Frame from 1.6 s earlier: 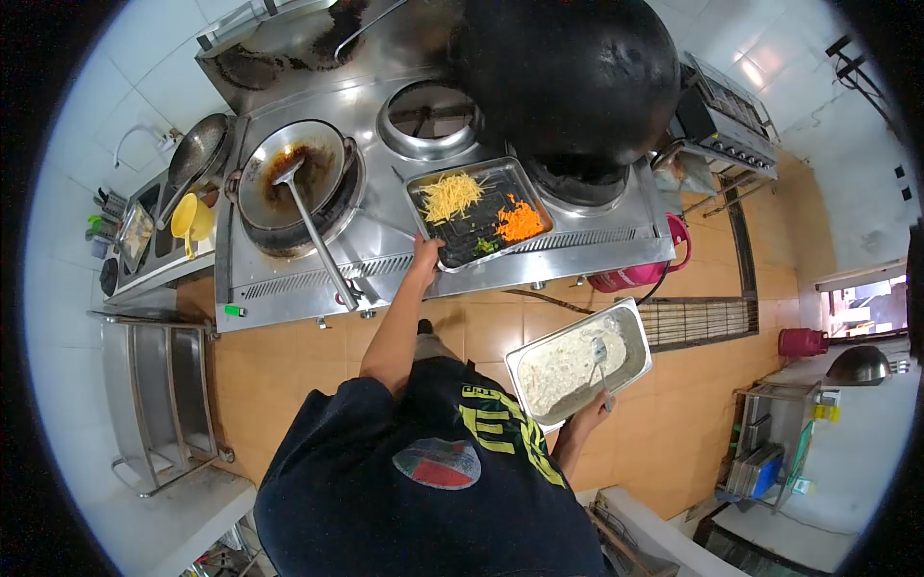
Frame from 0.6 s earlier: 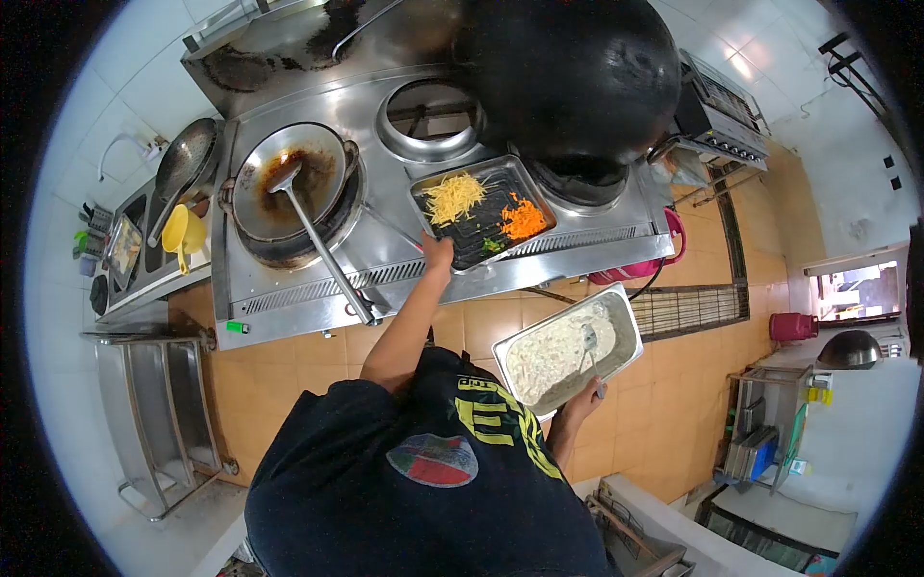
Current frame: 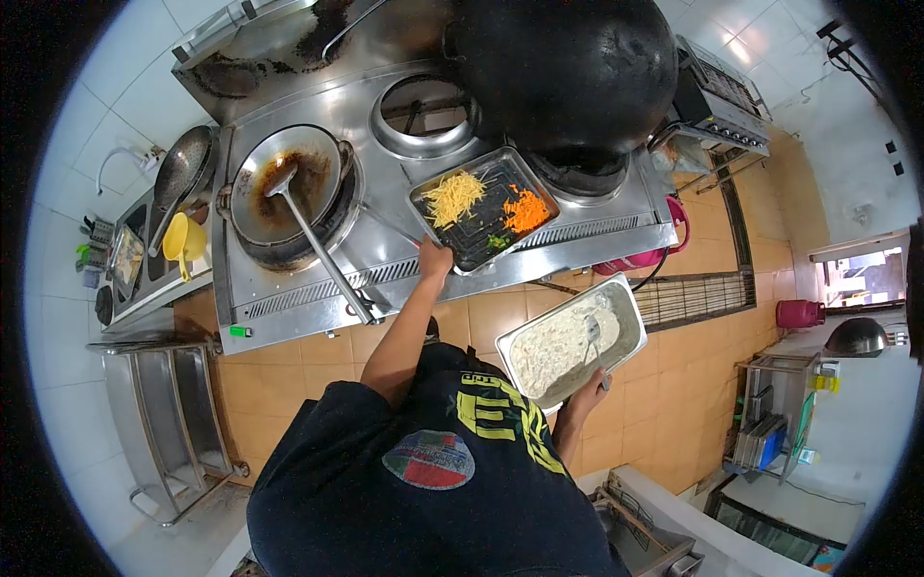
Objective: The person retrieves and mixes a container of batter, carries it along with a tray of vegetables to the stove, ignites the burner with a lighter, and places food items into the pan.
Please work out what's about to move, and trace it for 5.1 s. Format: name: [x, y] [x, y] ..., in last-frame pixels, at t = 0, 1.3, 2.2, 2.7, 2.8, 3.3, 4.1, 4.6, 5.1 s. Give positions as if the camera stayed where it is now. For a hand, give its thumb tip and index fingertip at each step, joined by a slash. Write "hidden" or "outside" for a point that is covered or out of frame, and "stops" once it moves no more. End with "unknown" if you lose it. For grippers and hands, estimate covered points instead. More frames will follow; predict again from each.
steel container of batter: [572, 343] [571, 351] [566, 350] [563, 348] [559, 346] [501, 340] [233, 318] [244, 326] [262, 352]
red-handled metal tongs: [403, 234] [408, 243] [397, 259] stops
left hand: [442, 249]/[436, 235] [434, 266]/[419, 264] [416, 290]/[403, 273] [438, 286]/[433, 292] [437, 291]/[428, 301] [309, 310]/[321, 295] [166, 325]/[173, 323] [189, 326]/[187, 313] [216, 340]/[217, 328]
right hand: [602, 368]/[595, 367] [605, 372]/[596, 371] [604, 368]/[595, 366] [602, 365]/[597, 359] [600, 363]/[595, 356] [555, 351]/[551, 345] [249, 312]/[257, 304] [258, 326]/[267, 321] [279, 357]/[285, 360]

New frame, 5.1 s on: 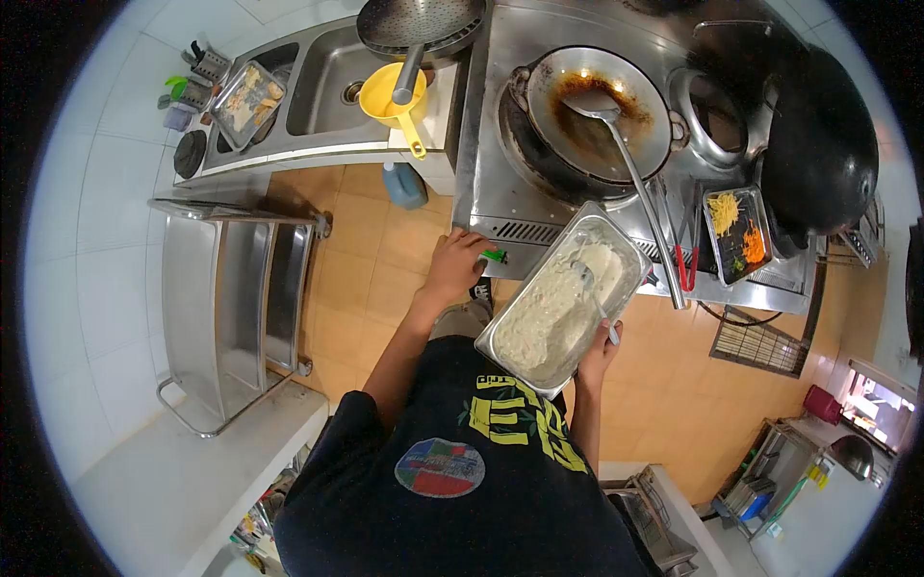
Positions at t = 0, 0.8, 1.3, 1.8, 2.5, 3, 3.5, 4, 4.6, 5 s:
steel container of batter: [564, 300] [566, 302] [573, 292] [574, 277] [576, 275] stops
green lighter: [492, 255] [481, 256] stops
left hand: [482, 263]/[491, 249] [474, 265]/[480, 249] [469, 265]/[472, 246] [469, 268]/[469, 248] [473, 269]/[471, 247] [476, 271]/[471, 248] [508, 306]/[502, 303] [511, 300]/[511, 301] [513, 300]/[505, 304] [509, 301]/[501, 304]
right hand: [607, 320]/[599, 319] [603, 322]/[599, 316] [603, 321]/[600, 316] [599, 311]/[600, 308] [603, 306]/[600, 302] [604, 305]/[601, 299] [602, 304]/[599, 299] [591, 326]/[595, 318] [659, 265]/[670, 241] [686, 276]/[693, 261]

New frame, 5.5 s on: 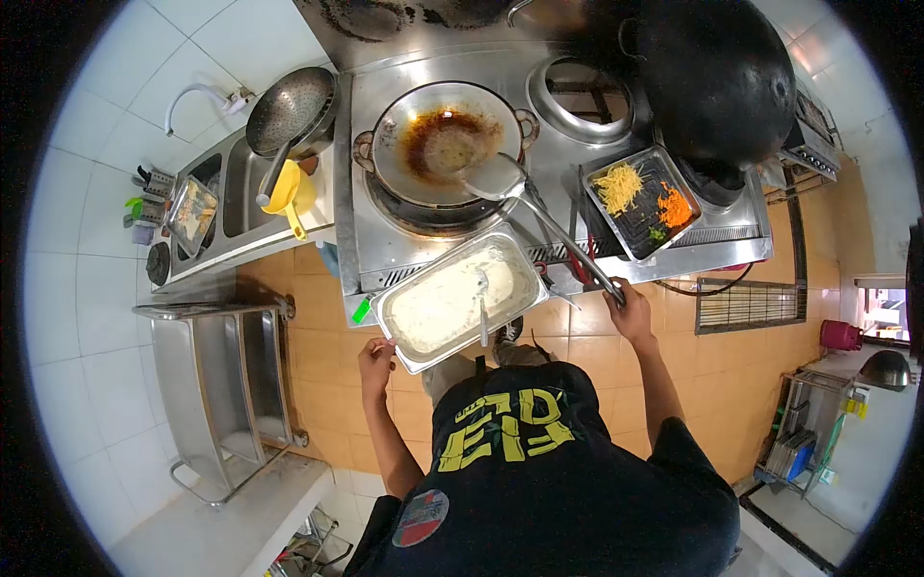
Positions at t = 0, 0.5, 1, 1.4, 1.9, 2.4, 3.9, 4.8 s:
right hand: [608, 294]/[613, 281] [617, 277]/[621, 264] [586, 286]/[612, 275] [598, 269]/[614, 268] [594, 275]/[608, 276] [596, 284]/[609, 274] [504, 261]/[501, 261] [502, 261]/[506, 262]

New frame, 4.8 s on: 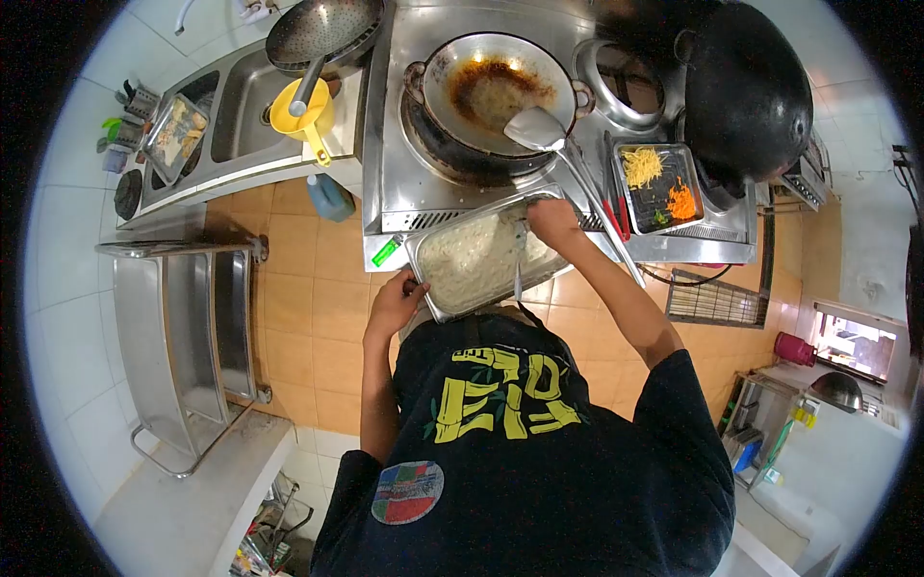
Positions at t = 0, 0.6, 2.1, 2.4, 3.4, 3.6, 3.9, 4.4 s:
steel container of batter: [487, 254] [494, 254] [502, 248] [500, 245] [502, 245] [502, 245] [498, 252] [505, 251]
left hand: [427, 285]/[421, 283] [449, 237]/[441, 209] [461, 232]/[459, 209] [462, 235]/[459, 209] [466, 232]/[462, 207] [465, 230]/[463, 205] [471, 222]/[471, 198] [496, 235]/[503, 214]
right hand: [539, 220]/[541, 222] [536, 220]/[537, 222] [500, 113]/[509, 112] [496, 103]/[504, 99] [508, 88]/[508, 85] [512, 103]/[515, 106] [514, 201]/[522, 203] [513, 244]/[511, 245]

